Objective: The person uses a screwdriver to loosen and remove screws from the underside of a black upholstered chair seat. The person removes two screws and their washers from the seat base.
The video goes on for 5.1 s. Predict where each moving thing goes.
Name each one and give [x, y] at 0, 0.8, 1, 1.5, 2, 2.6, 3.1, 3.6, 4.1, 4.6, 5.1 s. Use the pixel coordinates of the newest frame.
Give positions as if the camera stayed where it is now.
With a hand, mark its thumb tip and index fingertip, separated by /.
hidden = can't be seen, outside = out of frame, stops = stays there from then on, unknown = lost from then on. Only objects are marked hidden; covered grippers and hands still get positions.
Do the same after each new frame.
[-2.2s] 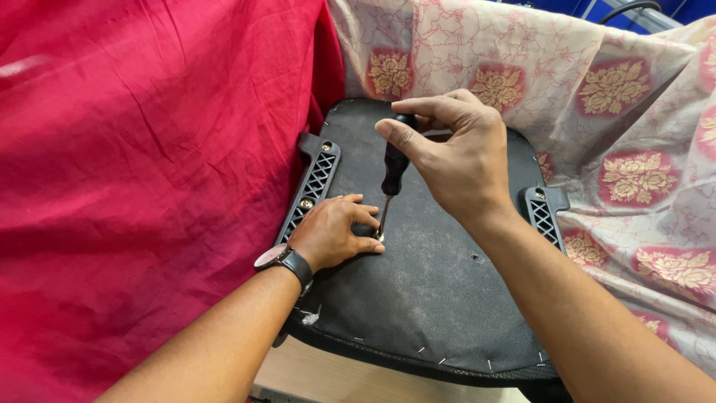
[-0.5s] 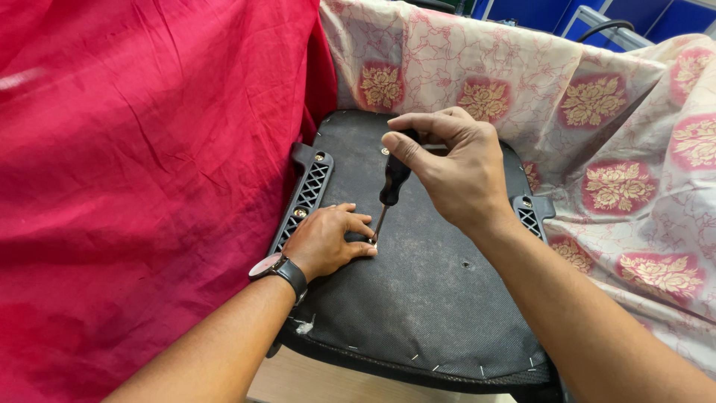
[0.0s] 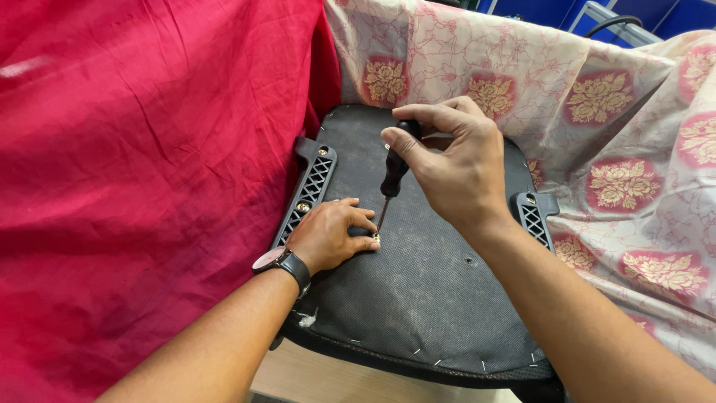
black-handled screwdriver: [393, 179] [389, 178] [390, 179] [393, 181] [394, 177] [396, 177] [402, 178] [410, 178] [394, 167] [377, 163] [379, 166]
right hand: [389, 134]/[397, 111] [395, 128]/[392, 107] [390, 131]/[391, 109] [391, 135]/[396, 113] [398, 129]/[404, 110] [408, 128]/[405, 110] [410, 133]/[407, 114] [408, 137]/[413, 108] [391, 122]/[395, 106] [375, 133]/[375, 111] [375, 137]/[377, 115]

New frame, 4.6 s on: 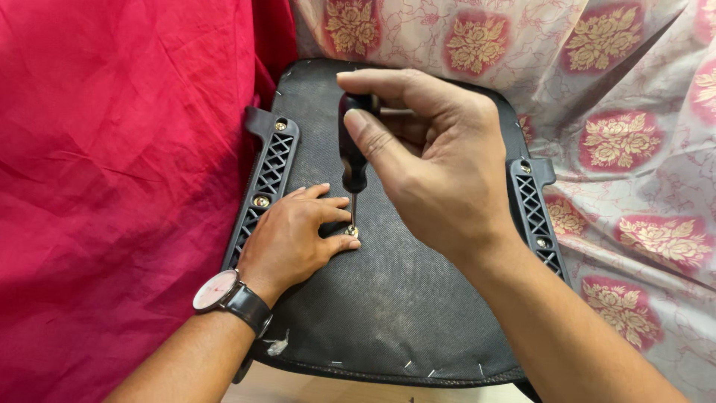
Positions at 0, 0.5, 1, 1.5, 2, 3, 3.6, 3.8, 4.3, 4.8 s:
black-handled screwdriver: [355, 163] [358, 167] [365, 168] [373, 163] [376, 164] [386, 166] [383, 170] [385, 167] [454, 161] [404, 207]
brass screw with washer: [351, 232] [351, 234] [350, 237] [351, 238] [350, 238] [350, 235] [353, 234] [353, 235] [357, 231] [349, 203]
left hand: [360, 245]/[352, 219] [359, 247]/[350, 220] [361, 250]/[351, 221] [360, 251]/[352, 220] [361, 252]/[351, 222] [355, 247]/[349, 217] [358, 247]/[352, 216] [357, 247]/[351, 218] [354, 238]/[349, 222] [355, 211]/[341, 217]
right hand: [348, 119]/[346, 85] [349, 126]/[350, 91] [357, 118]/[359, 86] [380, 106]/[376, 65] [383, 115]/[390, 75] [381, 119]/[395, 83] [378, 133]/[382, 90] [379, 127]/[383, 93] [522, 114]/[523, 109] [450, 210]/[456, 204]

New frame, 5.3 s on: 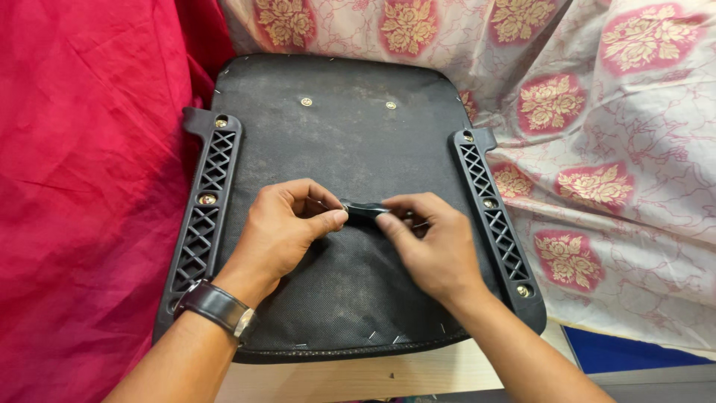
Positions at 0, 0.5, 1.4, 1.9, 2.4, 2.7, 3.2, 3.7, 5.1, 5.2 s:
black-handled screwdriver: [356, 210] [359, 194] [359, 194] [436, 192] [436, 188] [422, 182] [419, 178] [444, 87] [409, 50] [409, 50]
brass screw with washer: [343, 210] [362, 209] [433, 179] hidden hidden hidden hidden hidden hidden hidden
left hand: [344, 214]/[343, 210] [352, 204]/[351, 200] [373, 214]/[363, 168] [457, 218]/[456, 192] [469, 215]/[451, 200] [459, 209]/[439, 187] [381, 193]/[368, 154] [382, 147]/[363, 113] [393, 119]/[386, 109] [393, 120]/[386, 111]
right hand: [391, 218]/[394, 203] [368, 215]/[359, 208] [445, 180]/[436, 182] [502, 264]/[498, 267] [496, 273]/[490, 277] [499, 218]/[495, 231] [423, 207]/[436, 178] [461, 70]/[466, 73] [411, 27]/outside [413, 25]/outside

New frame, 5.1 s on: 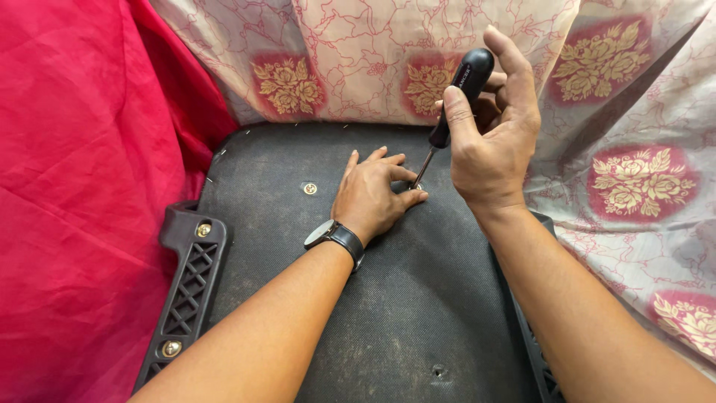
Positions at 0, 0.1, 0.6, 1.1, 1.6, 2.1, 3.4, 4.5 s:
black-handled screwdriver: [445, 124] [446, 126] [453, 124] [452, 124] [446, 126] [445, 125] [443, 127] [470, 129]
right hand: [448, 92]/[484, 48] [452, 91]/[487, 45] [462, 94]/[494, 47] [462, 93]/[489, 48] [456, 84]/[471, 48] [462, 82]/[473, 44] [451, 79]/[462, 47] [485, 82]/[509, 58]

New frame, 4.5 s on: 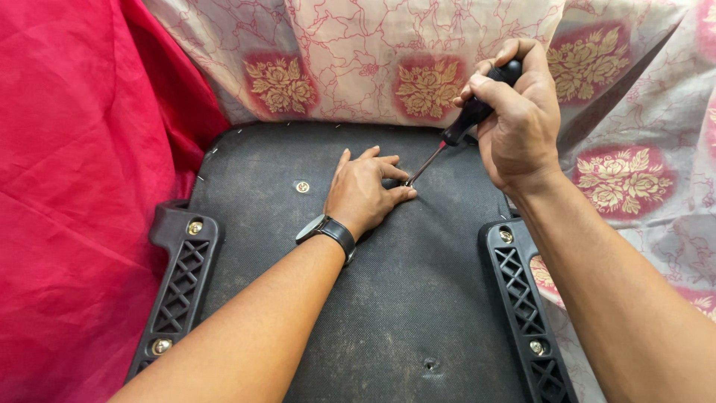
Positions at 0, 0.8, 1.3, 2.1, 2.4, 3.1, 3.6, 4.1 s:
black-handled screwdriver: [463, 124] [438, 122] [448, 118] [430, 113] [434, 113] [416, 114] [427, 109] [434, 111]
right hand: [478, 78]/[501, 55] [461, 22]/[454, 56] [479, 23]/[474, 58] [472, 11]/[444, 47] [452, 18]/[450, 39] [432, 46]/[425, 32] [446, 49]/[442, 19] [465, 45]/[449, 26]

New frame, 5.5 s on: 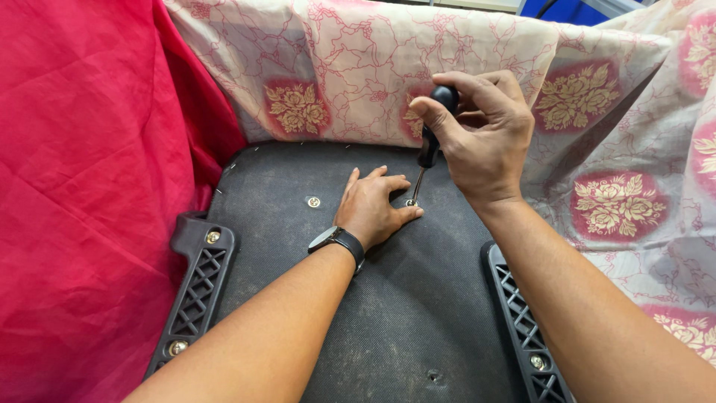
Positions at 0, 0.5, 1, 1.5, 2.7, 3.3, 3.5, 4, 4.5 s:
right hand: [417, 99]/[437, 78] [419, 84]/[435, 67] [433, 73]/[444, 58] [436, 74]/[442, 63] [448, 75]/[446, 56] [446, 78]/[446, 56] [439, 77]/[450, 62] [435, 73]/[438, 60] [440, 71]/[440, 56]

